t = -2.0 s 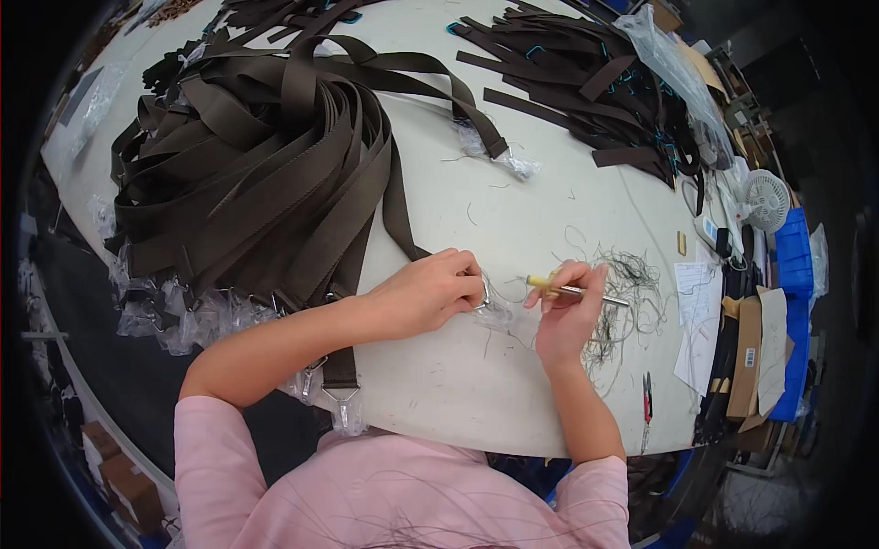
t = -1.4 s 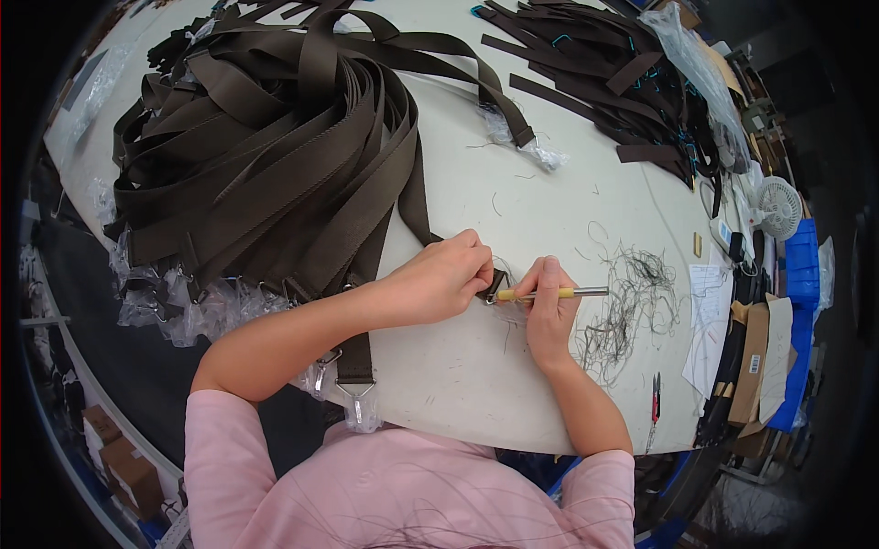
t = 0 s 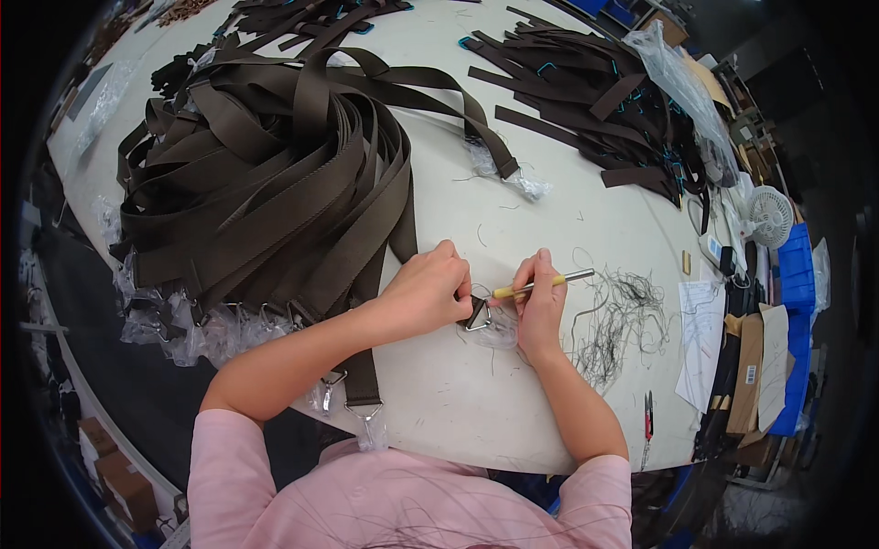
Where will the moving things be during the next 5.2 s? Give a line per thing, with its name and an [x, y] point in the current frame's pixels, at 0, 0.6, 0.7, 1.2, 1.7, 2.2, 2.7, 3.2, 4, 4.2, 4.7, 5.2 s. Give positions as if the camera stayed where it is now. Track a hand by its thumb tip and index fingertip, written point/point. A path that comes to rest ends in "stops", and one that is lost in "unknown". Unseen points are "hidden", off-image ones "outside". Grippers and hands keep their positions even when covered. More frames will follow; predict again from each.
yellow and silver thread-picking tool: [541, 283] [533, 286] [534, 286] [532, 284] [530, 286] [542, 285] [529, 287] [531, 289] [530, 288] [565, 295] [519, 305] [517, 306]
left hand: [461, 304]/[453, 296] [459, 302]/[453, 295] [460, 302]/[453, 295] [459, 301]/[452, 294] [458, 301]/[452, 293] [464, 300]/[469, 286] [463, 284]/[458, 283] [464, 290]/[462, 288] [462, 273]/[462, 270] [452, 291]/[466, 273] [439, 317]/[439, 307] [440, 319]/[441, 306]
right hand: [547, 251]/[522, 288] [533, 254]/[509, 289] [532, 254]/[509, 290] [529, 253]/[507, 289] [529, 253]/[508, 287] [555, 251]/[525, 284] [532, 254]/[505, 289] [536, 256]/[509, 290] [539, 255]/[512, 287] [576, 270]/[547, 293] [521, 270]/[497, 308] [518, 270]/[494, 310]

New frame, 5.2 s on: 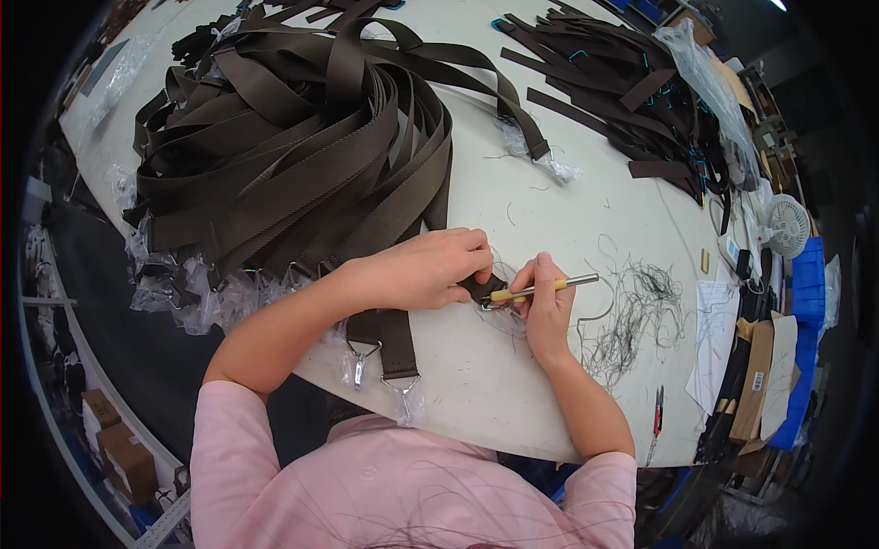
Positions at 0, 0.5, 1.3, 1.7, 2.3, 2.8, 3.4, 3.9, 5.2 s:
yellow and silver thread-picking tool: [543, 287] [538, 287] [542, 285] [540, 286] [537, 287] [554, 320] [610, 289] [557, 280] [554, 277]
olive webbing strap with metal clasp: [467, 274] [465, 269] [465, 273] [466, 273] [465, 274] [470, 278] [457, 251] [464, 262] [466, 262]
left hand: [464, 295]/[466, 283] [465, 293]/[465, 285] [471, 282]/[471, 276] [472, 283]/[471, 277] [471, 283]/[473, 272] [455, 281]/[472, 270] [492, 289]/[493, 277] [495, 262]/[484, 261] [495, 253]/[484, 255]
right hand: [546, 251]/[519, 290] [535, 253]/[513, 288] [543, 251]/[519, 288] [540, 252]/[515, 287] [538, 254]/[516, 288] [513, 314]/[522, 303] [618, 275]/[591, 258] [557, 247]/[526, 278] [558, 243]/[526, 275]

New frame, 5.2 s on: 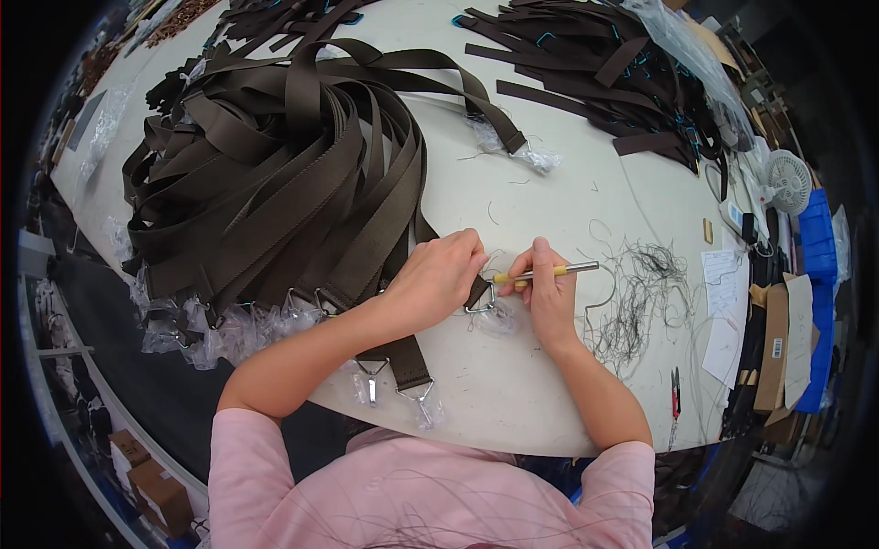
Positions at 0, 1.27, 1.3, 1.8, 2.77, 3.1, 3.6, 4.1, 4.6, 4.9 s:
yellow and silver thread-picking tool: [544, 272] [524, 283] [524, 284] [522, 283] [562, 291] [548, 271] [529, 270] [529, 270] [545, 266] [543, 281]
left hand: [481, 256]/[470, 259] [447, 293]/[445, 290] [446, 294]/[444, 292] [446, 296]/[439, 294] [461, 276]/[463, 258] [461, 275]/[459, 262] [456, 279]/[455, 266] [455, 278]/[455, 265] [452, 279]/[456, 265] [444, 301]/[455, 275]
right hand: [544, 236]/[516, 273] [519, 249]/[501, 287] [519, 249]/[501, 287] [517, 248]/[498, 286] [571, 266]/[544, 280] [546, 238]/[525, 276] [521, 237]/[503, 273] [520, 237]/[501, 274] [547, 231]/[521, 269] [542, 243]/[519, 286]

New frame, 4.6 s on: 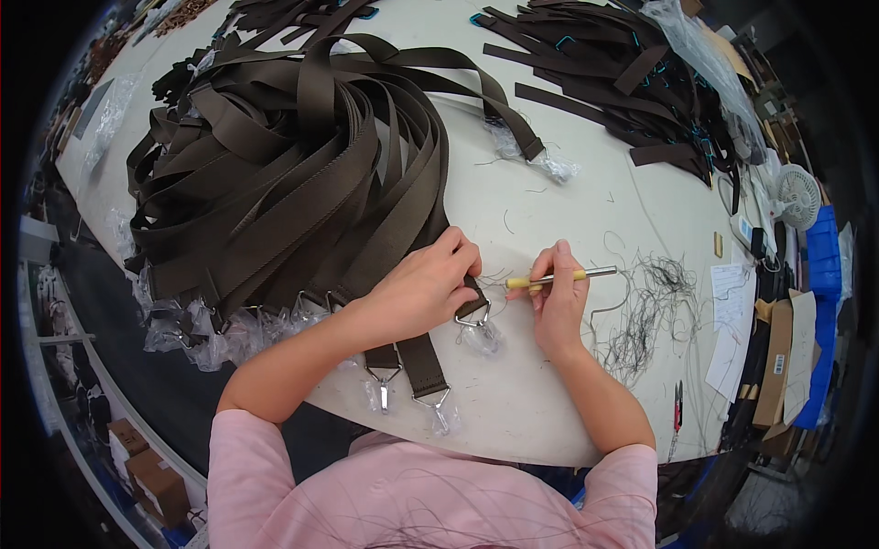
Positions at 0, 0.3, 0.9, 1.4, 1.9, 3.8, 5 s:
yellow and silver thread-picking tool: [559, 277] [556, 293] [545, 288] [548, 287] [543, 289] [547, 289] [588, 260]
olive webbing strap with metal clasp: [463, 285] [459, 280] [469, 271] [466, 269] [460, 267] [467, 267] [442, 371]
left hand: [464, 287]/[468, 273] [455, 309]/[468, 284] [471, 290]/[460, 278] [469, 282]/[456, 277] [463, 288]/[458, 277] [459, 269]/[473, 258] [374, 447]/[406, 317]
right hand: [563, 243]/[534, 279] [557, 255]/[532, 297] [549, 251]/[522, 292] [553, 249]/[527, 290] [544, 251]/[517, 291] [547, 258]/[521, 282] [569, 242]/[573, 229]

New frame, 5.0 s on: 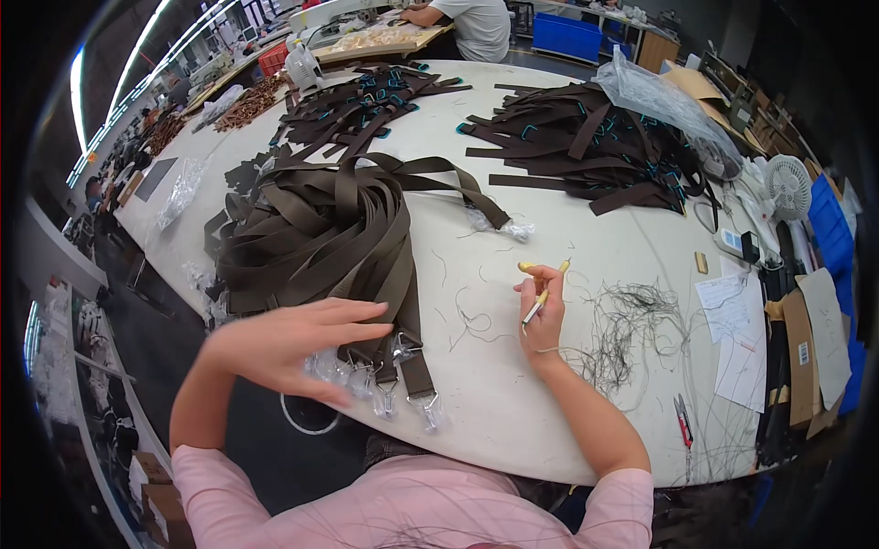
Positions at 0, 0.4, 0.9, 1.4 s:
yellow and silver thread-picking tool: [544, 294] [601, 312] [556, 329] [574, 332]
olive webbing strap with metal clasp: [475, 196] [475, 196] [466, 204] [431, 315]
left hand: [356, 407]/[385, 321] [529, 346]/[530, 297] [455, 212]/[466, 204] [423, 341]/[451, 319]
right hand: [524, 282]/[526, 272] [586, 294]/[589, 285] [525, 328]/[541, 314] [545, 332]/[560, 325]

